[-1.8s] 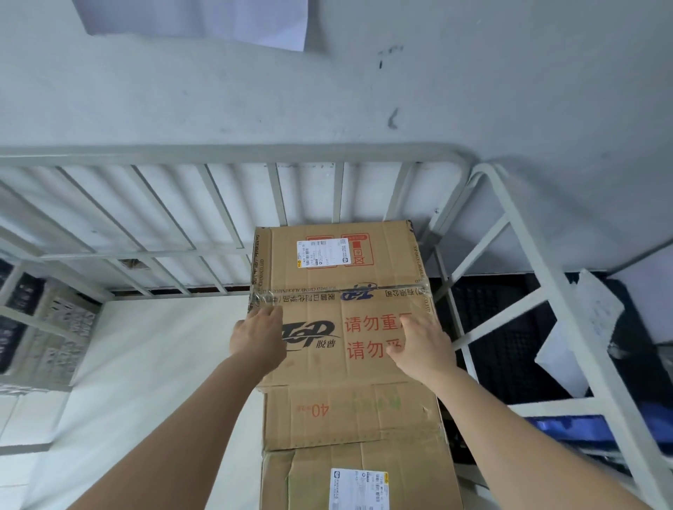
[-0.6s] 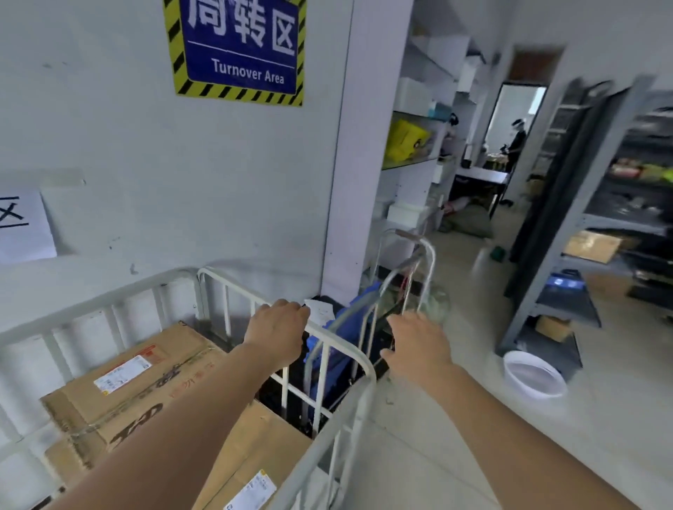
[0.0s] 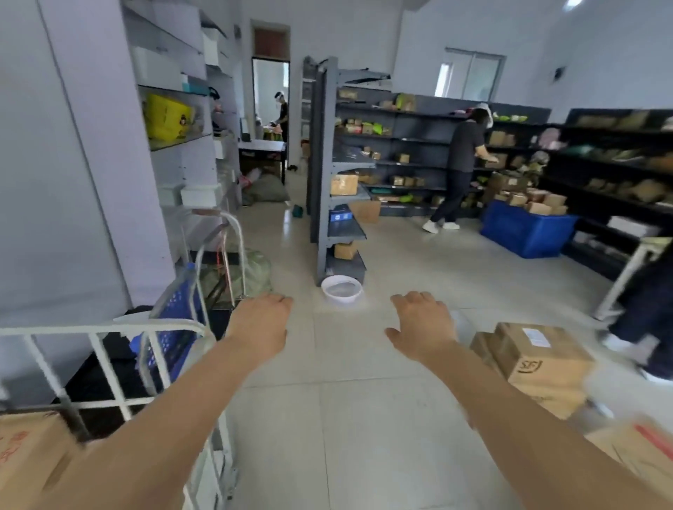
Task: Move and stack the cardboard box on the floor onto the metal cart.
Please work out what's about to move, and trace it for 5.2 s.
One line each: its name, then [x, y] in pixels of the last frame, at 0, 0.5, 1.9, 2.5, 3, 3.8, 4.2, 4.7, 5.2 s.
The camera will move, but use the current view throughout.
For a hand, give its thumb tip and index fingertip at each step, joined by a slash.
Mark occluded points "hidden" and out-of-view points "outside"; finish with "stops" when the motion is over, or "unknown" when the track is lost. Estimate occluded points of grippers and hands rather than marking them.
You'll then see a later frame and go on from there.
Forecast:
left hand: [284, 320]/[290, 296] [483, 412]/[489, 383] outside outside outside outside outside unknown
right hand: [383, 321]/[392, 297] [664, 491]/outside outside outside outside outside outside outside/[617, 482] outside/[357, 451]

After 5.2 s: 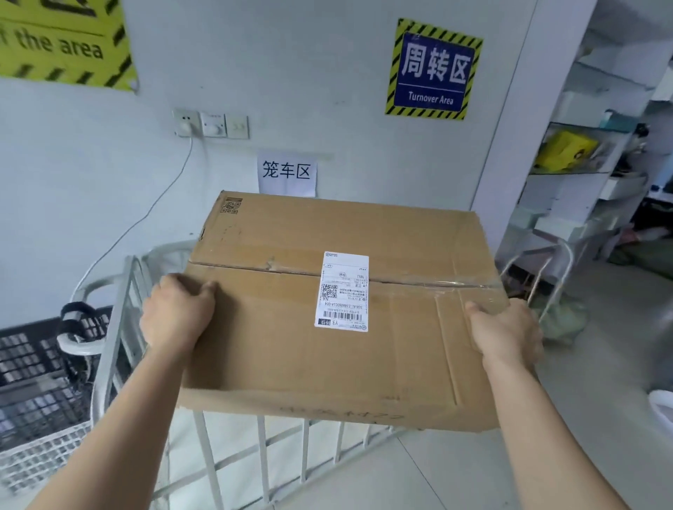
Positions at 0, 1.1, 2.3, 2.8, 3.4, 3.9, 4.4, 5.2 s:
large cardboard box with white shipping label: [341, 303] [246, 258] [237, 331] [241, 357] [242, 359] [240, 355] [246, 359] [246, 359]
left hand: [211, 279]/[181, 284] [163, 250]/[141, 259] [193, 329]/[171, 333] [198, 362]/[177, 361] [203, 372]/[179, 366] [215, 384]/[193, 367] [206, 371]/[200, 368] [231, 282]/[233, 281]
right hand: [469, 302]/[499, 309] [313, 228]/[331, 230] [287, 307]/[299, 302] [284, 334]/[295, 328] [280, 348]/[291, 332] [282, 361]/[280, 343] [276, 348]/[277, 339] [293, 273]/[295, 270]

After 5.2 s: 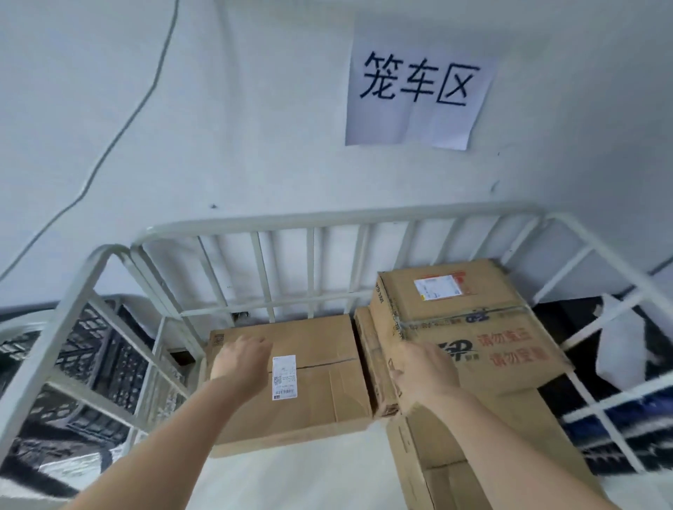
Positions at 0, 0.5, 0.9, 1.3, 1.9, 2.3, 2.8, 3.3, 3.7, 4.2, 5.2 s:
left hand: [257, 360]/[264, 352] [409, 371]/[415, 366] outside unknown
right hand: [392, 364]/[398, 350] outside unknown

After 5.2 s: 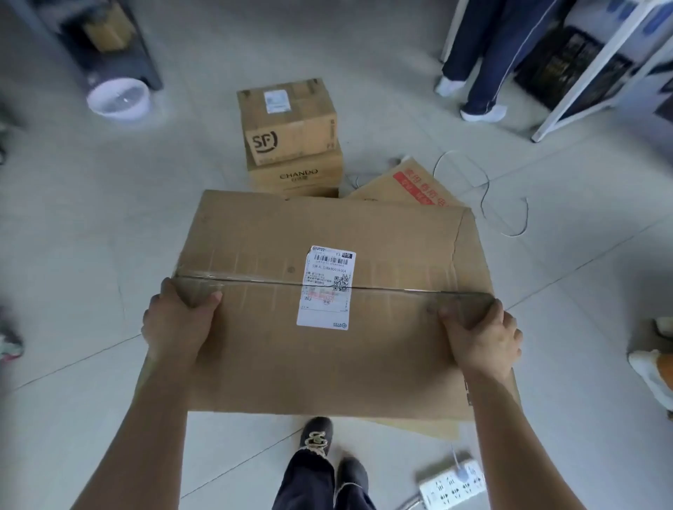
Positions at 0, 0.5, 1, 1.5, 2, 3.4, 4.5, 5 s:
large cardboard box with red-stamped white label: [330, 300] [113, 327] outside hidden hidden outside outside outside
left hand: [217, 291]/[177, 291] outside unknown
right hand: [442, 308]/[490, 307] [263, 244]/[332, 201] outside unknown

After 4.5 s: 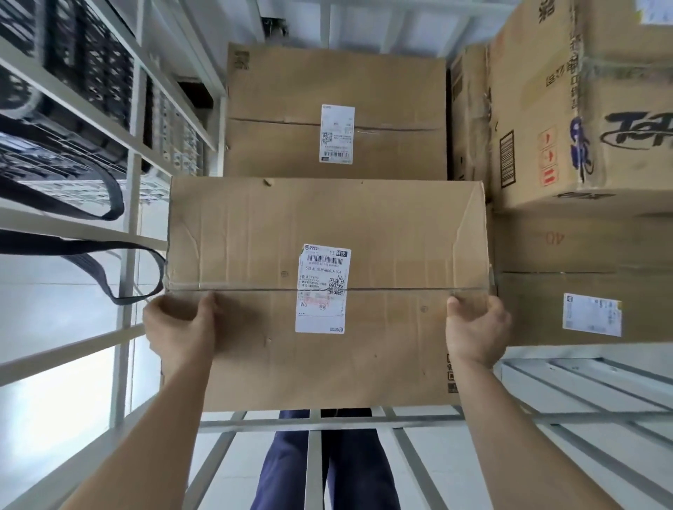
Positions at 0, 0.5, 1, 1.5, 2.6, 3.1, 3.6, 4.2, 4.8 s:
large cardboard box with red-stamped white label: [328, 292] [334, 292] [334, 283] [335, 283] [342, 264] stops
left hand: [207, 292]/[170, 296] [236, 289]/[196, 284] [265, 302]/[224, 284] [264, 311]/[232, 285] outside unknown
right hand: [452, 298]/[485, 297] [438, 305]/[468, 304] [415, 297]/[447, 285] [406, 309]/[438, 283] unknown

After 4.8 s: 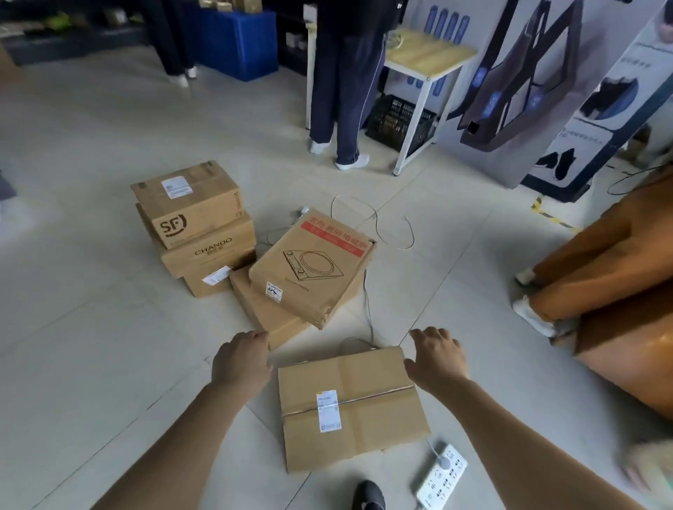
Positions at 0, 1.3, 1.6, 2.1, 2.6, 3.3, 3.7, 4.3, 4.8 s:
cardboard box with yellow-cornered label: [351, 406] [351, 406] [350, 403] [347, 399] [340, 377] [260, 362] [57, 488] hidden hidden
left hand: [269, 356]/[267, 338] [304, 425]/[290, 420] [312, 424]/[282, 422] [307, 422]/[275, 423] [288, 407]/[248, 407] [156, 459]/outside outside unknown
right hand: [408, 354]/[411, 334] [398, 398]/[410, 392] [395, 399]/[417, 394] [394, 383]/[414, 380] [402, 361]/[423, 353] [333, 292]/[360, 264] [177, 316]/[219, 265] unknown

